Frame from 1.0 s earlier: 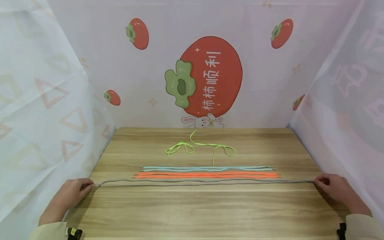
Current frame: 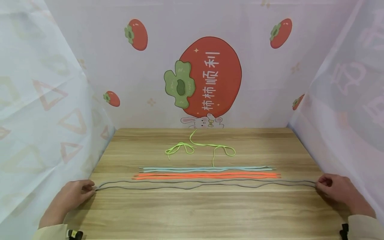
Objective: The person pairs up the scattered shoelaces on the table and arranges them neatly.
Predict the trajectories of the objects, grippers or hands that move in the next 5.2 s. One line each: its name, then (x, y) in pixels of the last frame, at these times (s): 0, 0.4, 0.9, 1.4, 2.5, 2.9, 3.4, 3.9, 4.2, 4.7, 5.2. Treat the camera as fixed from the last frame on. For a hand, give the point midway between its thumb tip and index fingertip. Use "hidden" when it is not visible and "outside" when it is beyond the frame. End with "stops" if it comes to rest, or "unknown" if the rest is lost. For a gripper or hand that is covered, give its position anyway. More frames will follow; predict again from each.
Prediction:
neon yellow shoelace: (220, 146) (220, 146) (220, 146) (220, 146) (210, 151) (211, 152) (213, 155) (205, 156) (203, 156) (202, 154) (205, 152)
left hand: (91, 191) (98, 178) (137, 159) (179, 154) (208, 154) (209, 154) (205, 157) (196, 159) (191, 159) (185, 157) (176, 154)
right hand: (316, 184) (304, 170) (259, 156) (222, 155) (207, 156) (208, 154) (214, 155) (222, 157) (229, 156) (241, 154) (255, 152)

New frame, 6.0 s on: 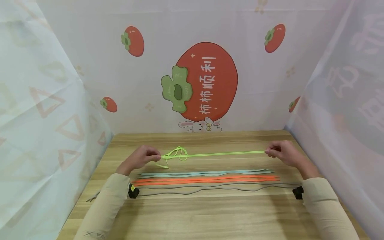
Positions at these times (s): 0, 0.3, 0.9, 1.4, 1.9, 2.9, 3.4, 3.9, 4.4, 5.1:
neon yellow shoelace: (209, 155) (210, 155) (207, 160) (205, 164) (203, 167) stops
neon yellow shoelace: (177, 152) (177, 152) (177, 152) (177, 152) (177, 152) (177, 152) (177, 152) (177, 152) (180, 155) (188, 160)
left hand: (157, 159) (149, 160) (136, 165) (134, 169) (136, 170) (136, 171) (141, 164) (163, 159) (167, 159) (184, 154)
right hand: (265, 154) (270, 155) (275, 160) (268, 163) (264, 166) (264, 167) (266, 160) (244, 159) (217, 160) (189, 154)

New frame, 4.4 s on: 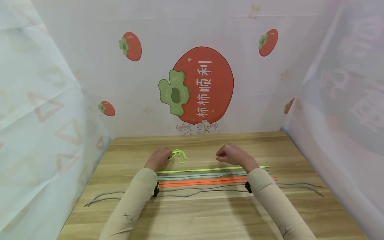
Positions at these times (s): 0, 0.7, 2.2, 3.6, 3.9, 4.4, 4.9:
neon yellow shoelace: (177, 155) (187, 159) (179, 155) (190, 145) (197, 146) (203, 149) (204, 154)
left hand: (166, 161) (182, 156) (173, 149) (161, 152) (158, 153) (151, 157) (142, 161)
right hand: (214, 161) (187, 155) (201, 143) (237, 138) (244, 141) (255, 146) (262, 151)

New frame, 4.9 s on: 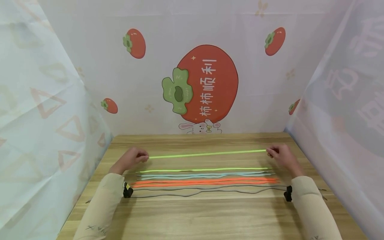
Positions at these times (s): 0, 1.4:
neon yellow shoelace: (206, 154) (202, 165)
left hand: (144, 159) (133, 168)
right hand: (265, 152) (264, 165)

